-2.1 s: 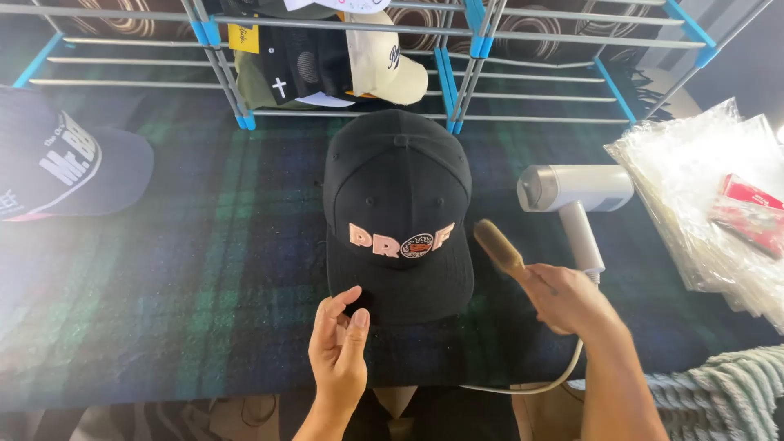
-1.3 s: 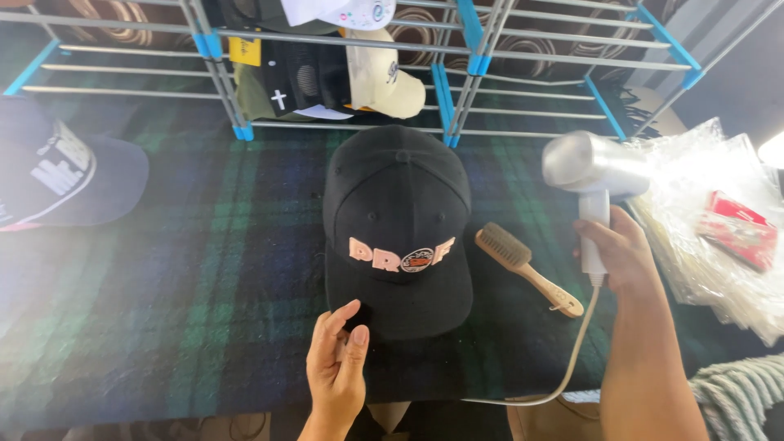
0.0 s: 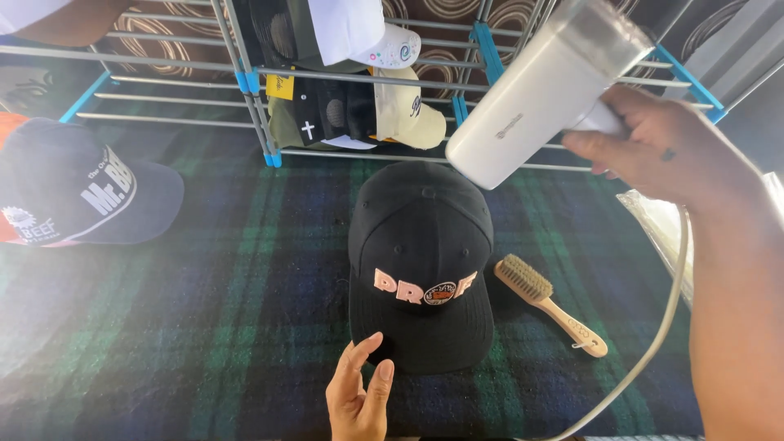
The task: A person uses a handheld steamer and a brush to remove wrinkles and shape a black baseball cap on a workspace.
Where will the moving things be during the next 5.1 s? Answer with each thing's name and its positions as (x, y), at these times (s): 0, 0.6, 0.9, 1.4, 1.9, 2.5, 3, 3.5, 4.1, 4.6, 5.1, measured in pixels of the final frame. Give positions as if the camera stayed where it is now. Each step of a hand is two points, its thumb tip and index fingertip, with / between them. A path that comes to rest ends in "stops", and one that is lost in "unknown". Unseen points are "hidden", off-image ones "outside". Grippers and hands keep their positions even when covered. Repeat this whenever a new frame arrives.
white handheld steamer: (554, 100) (467, 92) (478, 110) (504, 172) (548, 134) (458, 95) (490, 149) (551, 202) (525, 127) (528, 211) (569, 226)
right hand: (576, 139)/(576, 113) (488, 107)/(489, 89) (493, 109)/(507, 126) (510, 178)/(518, 202) (569, 160)/(556, 132) (483, 117)/(495, 107) (503, 154)/(506, 177) (560, 209)/(558, 228) (542, 163)/(549, 146) (535, 222)/(529, 245) (577, 247)/(573, 257)

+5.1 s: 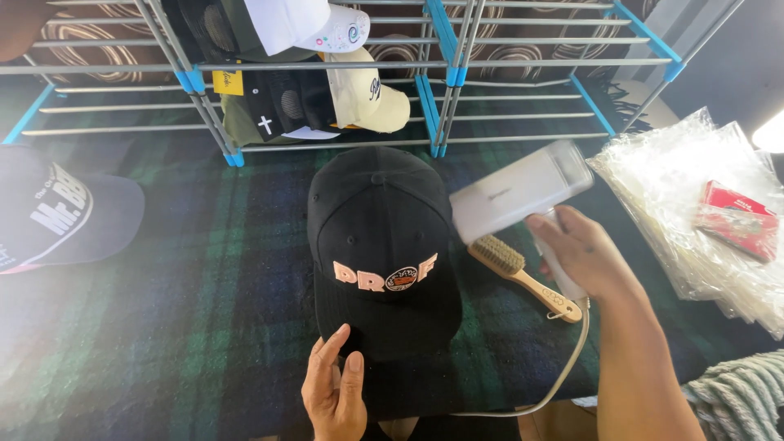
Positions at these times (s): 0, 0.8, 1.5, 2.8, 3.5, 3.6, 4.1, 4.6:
white handheld steamer: (527, 198) (513, 194) (498, 136) (538, 238) (477, 154) (477, 182) (526, 147) (462, 142)
right hand: (536, 218)/(535, 229) (518, 211)/(514, 233) (503, 180)/(514, 159) (541, 264)/(535, 272) (490, 164)/(489, 169) (485, 189)/(481, 206) (529, 180)/(538, 156) (470, 215)/(490, 161)

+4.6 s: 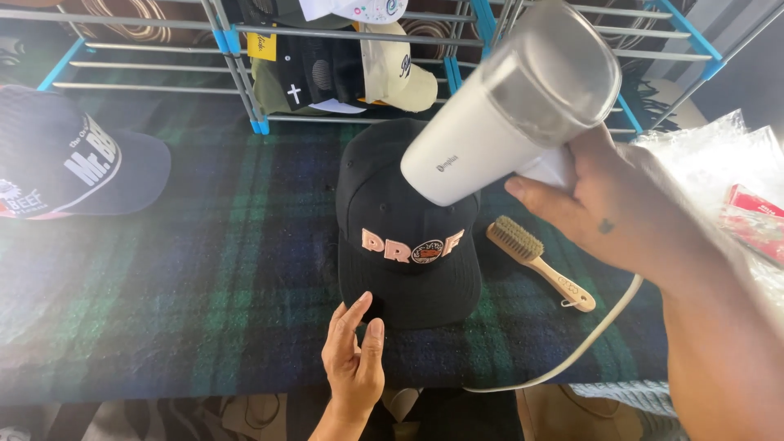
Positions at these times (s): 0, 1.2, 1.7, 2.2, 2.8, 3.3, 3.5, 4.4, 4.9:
white handheld steamer: (514, 113) (410, 113) (329, 319) (422, 134) (484, 113) (572, 242) (559, 158) (584, 220) (496, 279)
left hand: (377, 326)/(369, 301) (378, 324)/(370, 300) (379, 327)/(371, 302) (375, 328)/(355, 306) stops
right hand: (516, 186)/(539, 135) (451, 176)/(484, 135) (396, 319)/(378, 256) (446, 206)/(470, 175) (494, 175)/(509, 139) (560, 295)/(584, 241) (543, 221)/(545, 170) (559, 265)/(597, 211) (543, 340)/(549, 332)

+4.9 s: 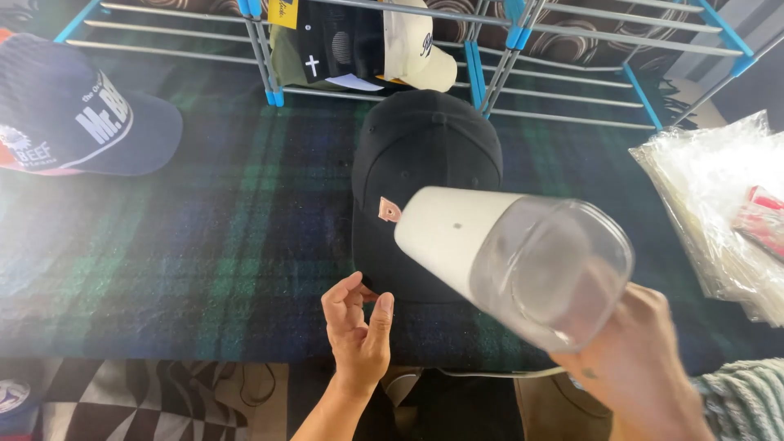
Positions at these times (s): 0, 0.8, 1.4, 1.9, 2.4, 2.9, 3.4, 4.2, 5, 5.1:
white handheld steamer: (514, 260) (399, 233) (419, 222) (399, 230) (564, 256) (578, 216) (453, 263) (540, 108) (436, 126) (386, 181)
left hand: (388, 300)/(363, 279) (385, 307)/(356, 284) (366, 298)/(355, 264) (357, 293)/(356, 260) (359, 287)/(357, 257) (370, 287)/(364, 259) (352, 287)/(359, 261) (366, 281)/(362, 251) (364, 283)/(359, 252) (365, 284)/(357, 253)
right hand: (560, 323)/(567, 314) (437, 269)/(457, 195) (452, 298)/(489, 268) (436, 290)/(453, 245) (575, 312)/(586, 286) (580, 262)/(570, 231) (476, 317)/(497, 294) (529, 198)/(551, 154) (472, 204)/(512, 146) (439, 238)/(472, 171)

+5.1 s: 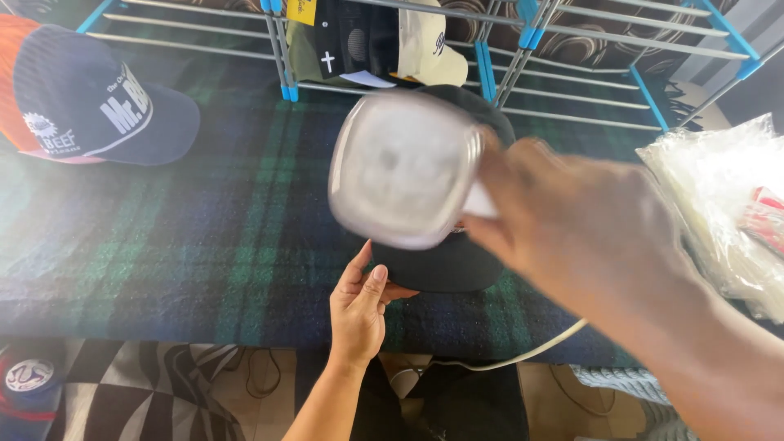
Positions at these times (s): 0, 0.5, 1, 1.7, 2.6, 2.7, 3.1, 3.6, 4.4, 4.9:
white handheld steamer: (410, 169) (387, 286) (555, 122) (611, 218) (351, 280) (298, 258) (186, 121) outside (416, 9) (423, 7)
left hand: (380, 273)/(371, 243) (336, 286)/(342, 247) (380, 272)/(369, 240) (381, 269)/(371, 239) (453, 306)/(433, 264) (405, 287)/(398, 257) (278, 197)/(262, 165) (328, 87)/(289, 78) (383, 46)/(365, 61) (389, 49)/(371, 49)
right hand: (460, 224)/(493, 161) (438, 299)/(440, 252) (544, 189)/(560, 158) (588, 259)/(630, 213) (378, 332)/(423, 241) (371, 321)/(364, 260) (543, 104)/(527, 94) (499, 79)/(455, 85) (504, 80)/(476, 74) (448, 59)/(429, 74)

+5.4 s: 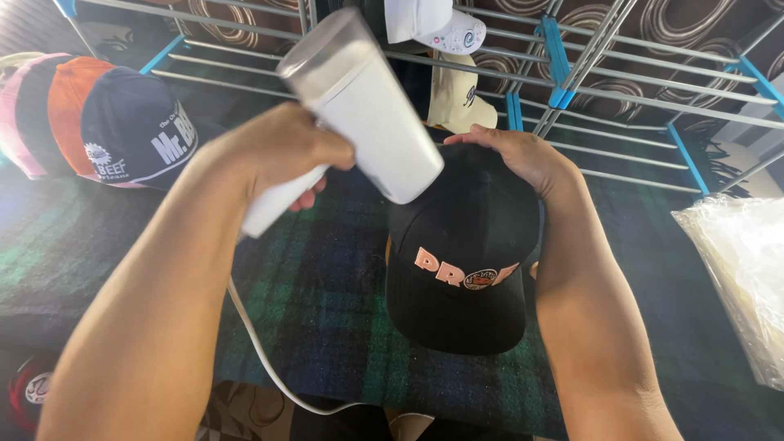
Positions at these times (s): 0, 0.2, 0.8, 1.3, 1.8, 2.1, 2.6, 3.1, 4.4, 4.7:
white handheld steamer: (355, 120) (325, 188) (354, 130) (409, 100) (340, 144) (327, 228) (310, 108) (491, 72) (408, 63) (501, 69)
left hand: (353, 165)/(333, 161) (330, 220)/(325, 227) (351, 202)/(333, 220) (391, 142)/(384, 144) (353, 186)/(335, 191) (339, 257)/(339, 271) (318, 172)/(306, 175) (443, 108)/(430, 90) (371, 98)/(367, 98) (450, 94)/(447, 71)
right hand: (470, 118)/(452, 142) (469, 122)/(448, 144) (476, 122)/(457, 140) (468, 131)/(462, 139) (472, 125)/(451, 144) (472, 123)/(451, 143) (564, 150)/(530, 160) (547, 195)/(528, 185) (532, 213)/(529, 194) (533, 211)/(530, 193)

